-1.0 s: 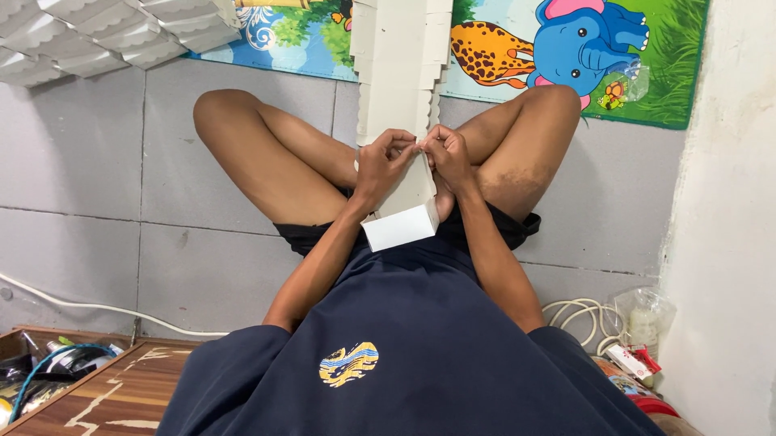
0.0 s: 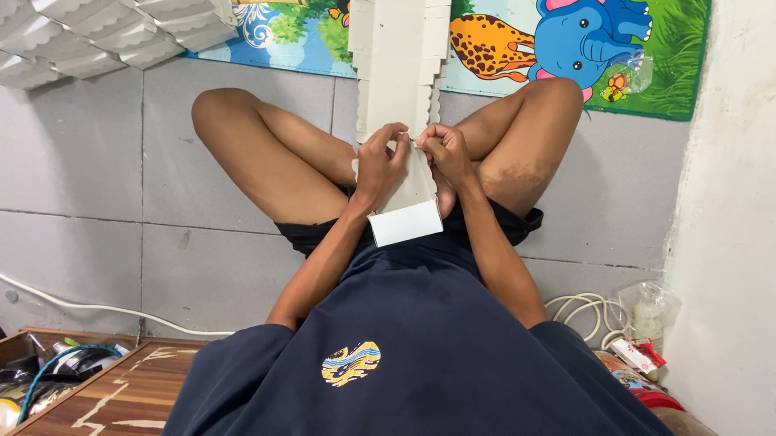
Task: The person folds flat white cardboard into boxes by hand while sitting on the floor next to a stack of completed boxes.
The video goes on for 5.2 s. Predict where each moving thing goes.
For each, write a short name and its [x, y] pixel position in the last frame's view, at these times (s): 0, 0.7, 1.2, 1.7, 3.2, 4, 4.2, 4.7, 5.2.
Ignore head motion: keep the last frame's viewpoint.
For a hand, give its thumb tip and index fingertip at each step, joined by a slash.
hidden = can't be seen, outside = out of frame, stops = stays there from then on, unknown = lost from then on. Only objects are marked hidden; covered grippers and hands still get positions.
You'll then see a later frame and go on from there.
left hand: [404, 136]/[408, 129] [402, 138]/[404, 135] [408, 141]/[407, 134] [414, 140]/[416, 136] [412, 138]/[413, 141] [414, 140]/[413, 134] [408, 139]/[414, 138] [425, 145]/[425, 152] [446, 146]/[443, 142]
right hand: [419, 141]/[419, 143] [422, 140]/[422, 141] [428, 132]/[429, 135] [422, 131]/[422, 135] [419, 135]/[423, 140] [419, 135]/[421, 143] [419, 139]/[422, 145] [420, 142]/[420, 127] [464, 133]/[432, 114]

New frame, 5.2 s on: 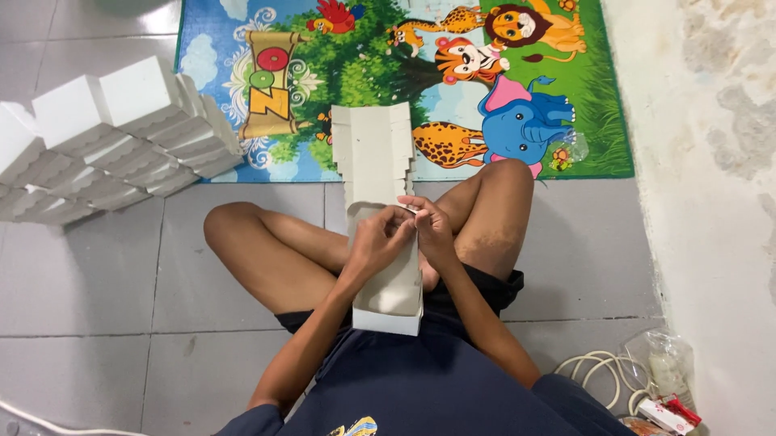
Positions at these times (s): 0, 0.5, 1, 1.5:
white cardboard box being folded: [388, 276] [380, 261] [364, 237] [381, 205]
left hand: [413, 224]/[412, 221] [426, 240]/[423, 233] [392, 280]/[391, 293] [367, 253]/[372, 254]
right hand: [424, 212]/[400, 201] [439, 210]/[422, 198] [435, 211]/[408, 206] [411, 237]/[424, 215]

